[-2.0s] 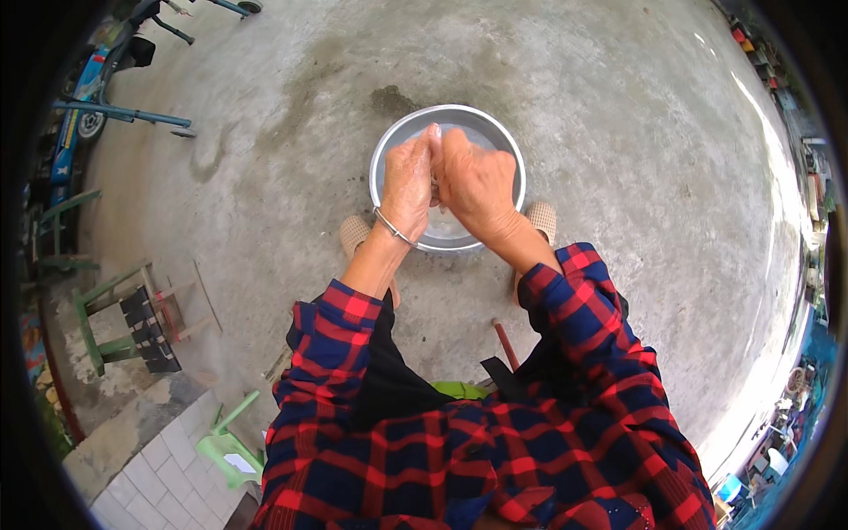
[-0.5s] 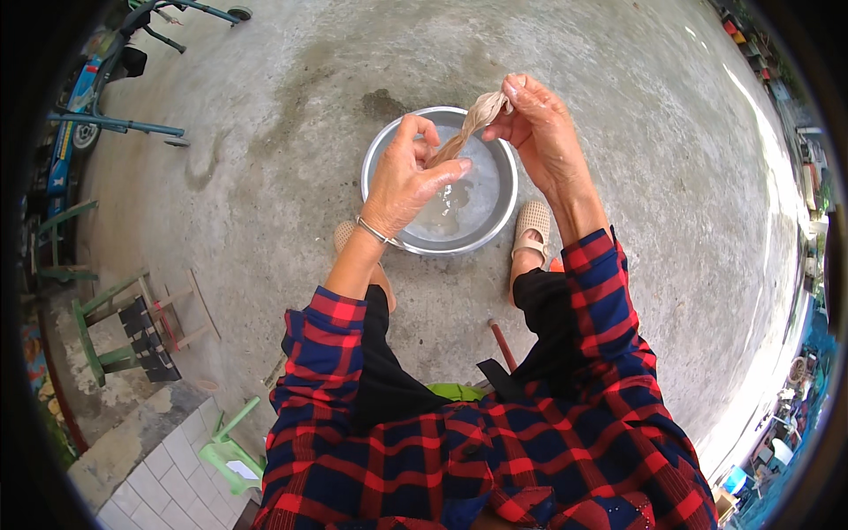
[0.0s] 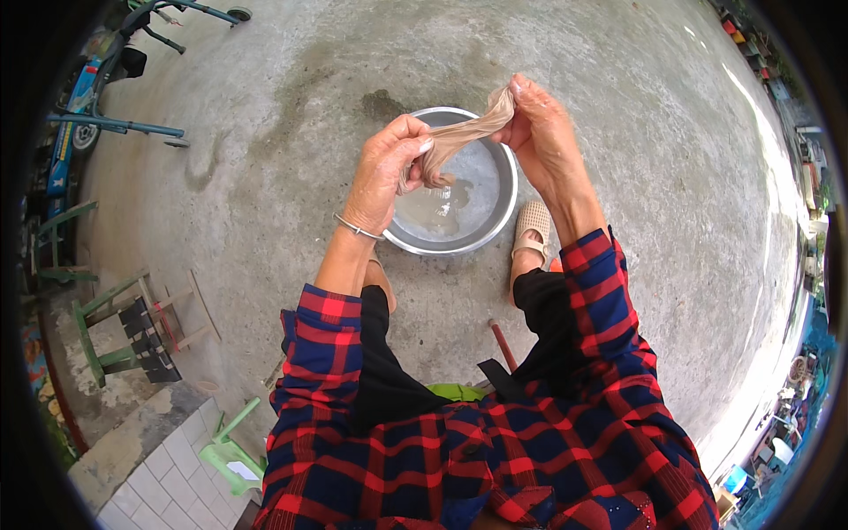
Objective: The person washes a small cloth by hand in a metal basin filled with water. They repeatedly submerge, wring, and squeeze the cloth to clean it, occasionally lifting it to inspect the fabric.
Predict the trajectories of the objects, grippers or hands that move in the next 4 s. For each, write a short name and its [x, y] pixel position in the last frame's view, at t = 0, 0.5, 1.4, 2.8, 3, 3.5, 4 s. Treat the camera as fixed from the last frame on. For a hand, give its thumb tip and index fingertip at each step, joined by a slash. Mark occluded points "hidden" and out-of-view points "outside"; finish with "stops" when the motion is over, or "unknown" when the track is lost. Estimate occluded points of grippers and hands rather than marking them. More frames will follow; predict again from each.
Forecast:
small beige cloth: [457, 135] [449, 143] [425, 139] hidden hidden [431, 185] [435, 176]
left hand: [425, 141]/[431, 145] [424, 146]/[431, 148] [379, 111]/[401, 137] [424, 141]/[435, 163] [417, 138]/[430, 159] [425, 135]/[433, 165] [425, 129]/[434, 158]
right hand: [519, 78]/[504, 91] [484, 117]/[481, 129] [466, 129]/[456, 130] [417, 149]/[438, 150] [417, 146]/[437, 160] [426, 141]/[442, 151] [423, 142]/[445, 153]

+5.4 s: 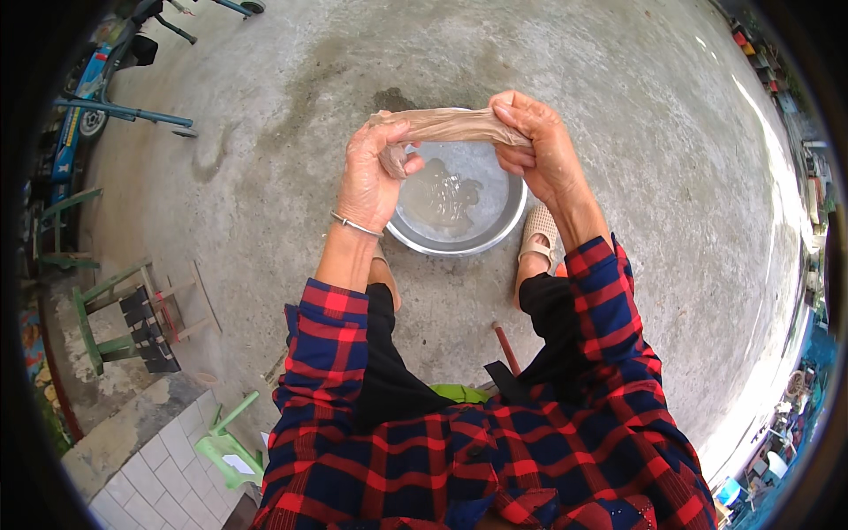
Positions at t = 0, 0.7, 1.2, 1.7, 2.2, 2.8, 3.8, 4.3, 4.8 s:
small beige cloth: [444, 126] [417, 137] [406, 153] [415, 141] [446, 135] [426, 143] hidden hidden [455, 163]
left hand: [399, 123]/[397, 123] [391, 109]/[406, 122] [337, 105]/[379, 110] [349, 106]/[387, 101] [419, 128]/[438, 128] [383, 113]/[410, 131] [421, 139]/[433, 161] [428, 136]/[438, 156] [427, 117]/[436, 151]
right hand: [501, 100]/[495, 114] [449, 162]/[433, 154] [433, 170]/[431, 170] [449, 154]/[447, 156] [485, 134]/[476, 126] [466, 127]/[466, 135] [415, 162]/[438, 173] [415, 163]/[434, 153] [481, 106]/[481, 138]

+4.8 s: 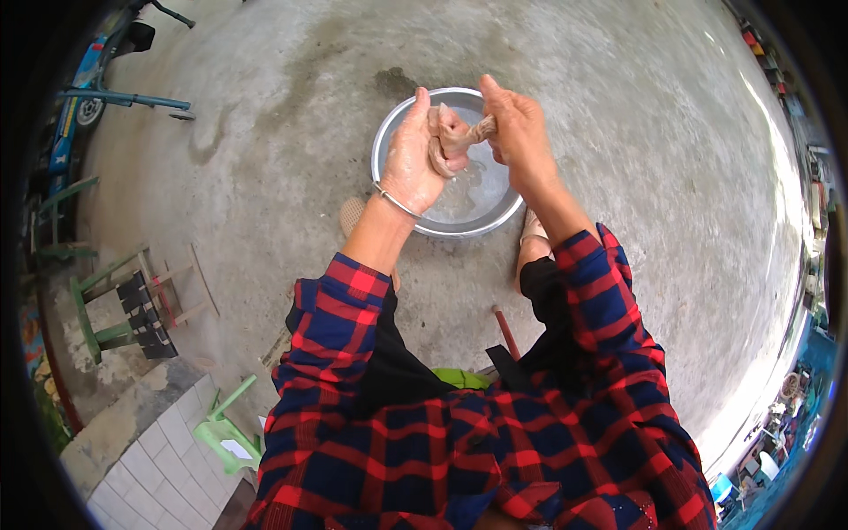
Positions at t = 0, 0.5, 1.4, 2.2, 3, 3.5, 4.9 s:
small beige cloth: [457, 139] [445, 105] [462, 118] [467, 116] [461, 126] [460, 111] [473, 130]
left hand: [428, 91]/[438, 127] [414, 108]/[408, 101] [440, 98]/[466, 117] [445, 118]/[448, 114] [442, 106]/[456, 100] [427, 97]/[443, 71] [456, 121]/[460, 95]
right hand: [485, 82]/[485, 115] [500, 91]/[499, 100] [513, 73]/[505, 74] [512, 104]/[496, 68] [474, 110]/[464, 108] [486, 104]/[462, 77] [466, 114]/[466, 114]

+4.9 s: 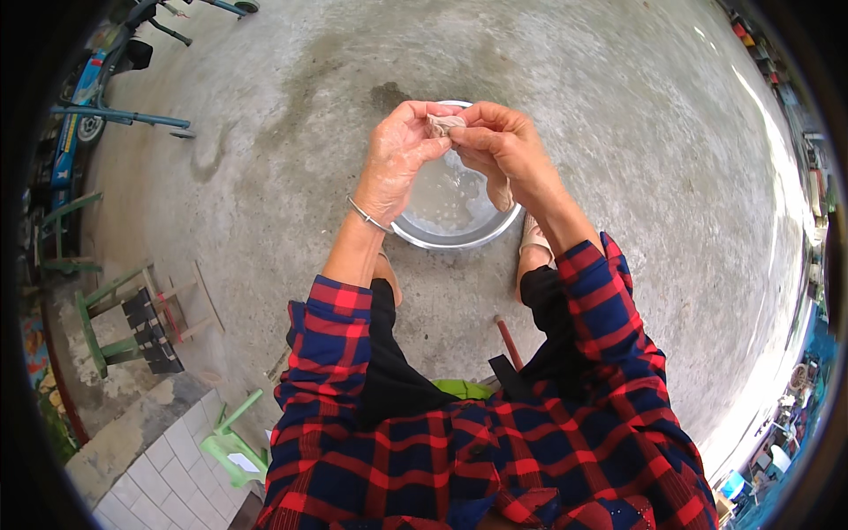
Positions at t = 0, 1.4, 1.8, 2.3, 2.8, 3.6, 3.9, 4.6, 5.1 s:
small beige cloth: [464, 146] [445, 130] [457, 154] [457, 156] [457, 146] [451, 126] [456, 142] [500, 130] [461, 132]
left hand: [447, 137]/[450, 112] [411, 105]/[400, 98] [442, 121]/[430, 128] [441, 117]/[439, 132] [431, 119]/[435, 111] [410, 115]/[408, 114] [444, 133]/[445, 115] [469, 196]/[477, 187] [432, 127]/[447, 128]
right hand: [457, 130]/[457, 130] [469, 145]/[475, 129] [455, 134]/[448, 137] [449, 140]/[447, 143] [469, 119]/[462, 128] [476, 108]/[469, 118] [470, 109]/[464, 118] [531, 79]/[520, 80] [530, 94]/[546, 90]

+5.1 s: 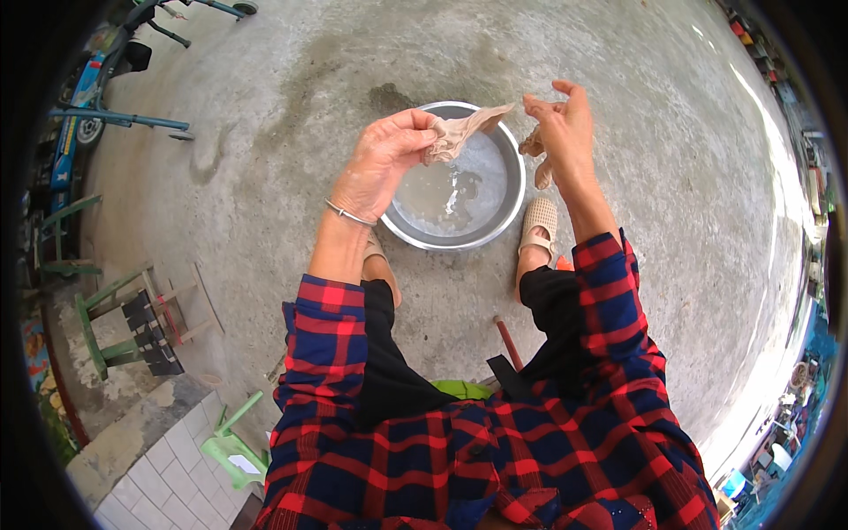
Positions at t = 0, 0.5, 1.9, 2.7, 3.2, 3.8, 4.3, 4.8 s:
small beige cloth: [458, 132] [451, 143] [466, 150] [449, 150] [462, 156] [462, 143] [439, 137] [440, 156]
left hand: [429, 128]/[444, 129] [435, 147]/[436, 117] [430, 135]/[436, 135] [422, 126]/[427, 113] [446, 137]/[451, 133] [418, 118]/[419, 124] [383, 114]/[388, 99] [422, 152]/[438, 141]
right hand: [528, 94]/[543, 90] [464, 145]/[466, 144] [484, 119]/[464, 82] [456, 133]/[454, 131] [462, 120]/[466, 137] [478, 107]/[479, 130] [455, 155]/[455, 156] [446, 148]/[457, 154]

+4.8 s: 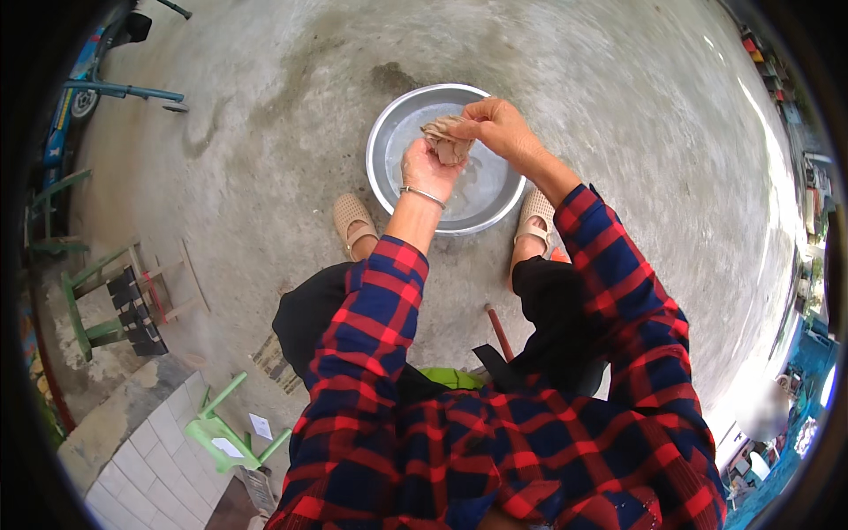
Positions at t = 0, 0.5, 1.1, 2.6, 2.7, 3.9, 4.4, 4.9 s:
small beige cloth: [448, 139] hidden hidden hidden hidden [416, 129] hidden hidden
left hand: [429, 134]/[446, 124] [443, 164]/[451, 168] [436, 157]/[441, 161] [443, 123]/[457, 127] [446, 115]/[462, 118] [403, 98]/[437, 85] [435, 109]/[462, 91] [450, 107]/[478, 94]
right hand: [455, 131]/[465, 139] [443, 162]/[456, 170] [435, 179]/[445, 185] [444, 133]/[457, 138] [447, 121]/[460, 128] [414, 138]/[424, 110] [439, 114]/[440, 84] [456, 95]/[464, 74]

